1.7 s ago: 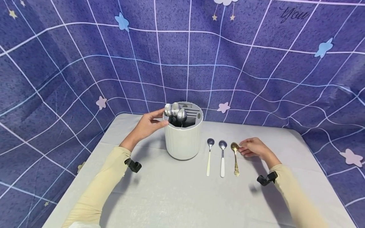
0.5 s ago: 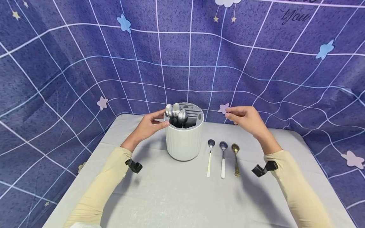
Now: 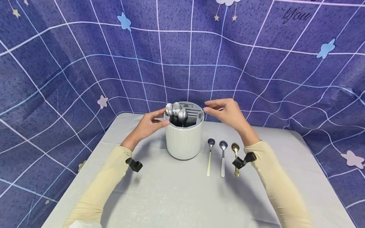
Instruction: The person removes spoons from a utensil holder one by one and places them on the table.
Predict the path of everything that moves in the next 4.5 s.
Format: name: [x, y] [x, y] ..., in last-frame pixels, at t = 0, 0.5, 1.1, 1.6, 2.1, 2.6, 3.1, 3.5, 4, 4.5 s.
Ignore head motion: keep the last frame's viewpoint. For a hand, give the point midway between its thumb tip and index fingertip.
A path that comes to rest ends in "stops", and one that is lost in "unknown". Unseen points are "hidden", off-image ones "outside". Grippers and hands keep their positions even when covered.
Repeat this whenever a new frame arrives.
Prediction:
silver spoon with oval bowl: [182, 117] [182, 117] [182, 118] [182, 117] [181, 117] [179, 118] [177, 114] [178, 108] [185, 103] [200, 95]
right hand: [200, 107] [187, 108] [181, 111] [180, 112] [179, 115] [176, 116] [175, 109] [175, 101] [183, 90] [202, 81]

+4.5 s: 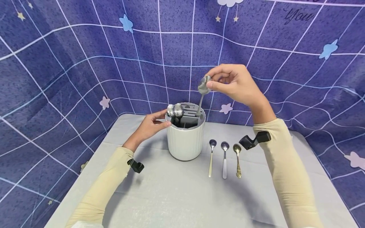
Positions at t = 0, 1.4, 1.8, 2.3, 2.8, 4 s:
silver spoon with oval bowl: [202, 96] [246, 127] [254, 132] [258, 142] [256, 148] [254, 157]
right hand: [203, 82] [248, 110] [255, 117] [257, 125] [255, 131] [248, 140]

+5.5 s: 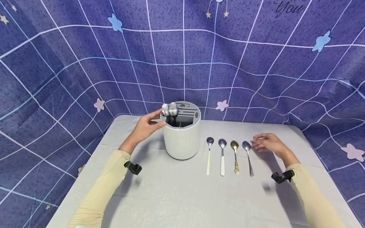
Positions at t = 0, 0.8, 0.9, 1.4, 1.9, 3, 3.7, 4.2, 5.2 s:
silver spoon with flat handle: [173, 111] [173, 111] [173, 111] [173, 111] [173, 111] [173, 111] [172, 112] [174, 111] [177, 97]
right hand: [250, 139] [232, 117] [227, 113] [200, 101] [180, 101] [170, 109] [170, 112] [171, 107] [175, 85]

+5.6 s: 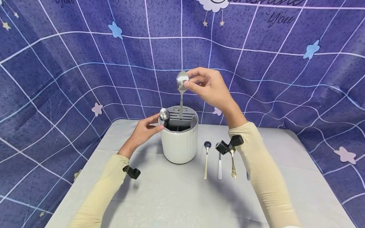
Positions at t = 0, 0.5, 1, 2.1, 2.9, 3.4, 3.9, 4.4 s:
silver spoon with flat handle: [182, 94] [203, 100] [221, 109] [247, 132] [256, 148] [260, 154] [261, 157] [259, 159]
right hand: [181, 81] [202, 86] [220, 94] [246, 117] [253, 131] [255, 138] [256, 142] [253, 145]

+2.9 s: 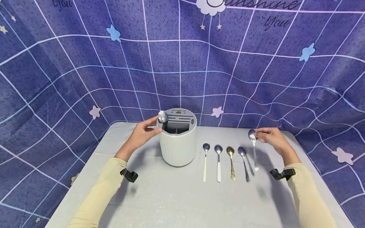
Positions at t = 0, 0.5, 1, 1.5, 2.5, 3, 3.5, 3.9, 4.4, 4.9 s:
silver spoon with flat handle: [254, 149] [260, 155] [261, 157] [259, 159] [263, 164] stops
right hand: [251, 133] [254, 140] [254, 144] [251, 147] [257, 151] [260, 146] [246, 132] [230, 120] [204, 112] [181, 106]

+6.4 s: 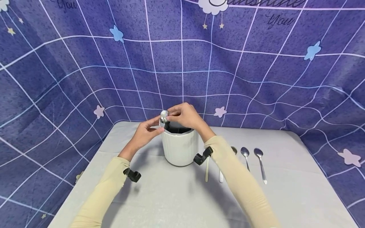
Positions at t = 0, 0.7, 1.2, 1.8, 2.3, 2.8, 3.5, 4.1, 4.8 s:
long silver spoon with round bowl: [164, 118] [168, 119] [169, 116] [170, 110] [178, 101] [202, 93] [227, 104] [243, 118] [258, 129]
right hand: [163, 115] [165, 118] [165, 113] [165, 97] [176, 84] [203, 73] [229, 87] [244, 101] [258, 110]

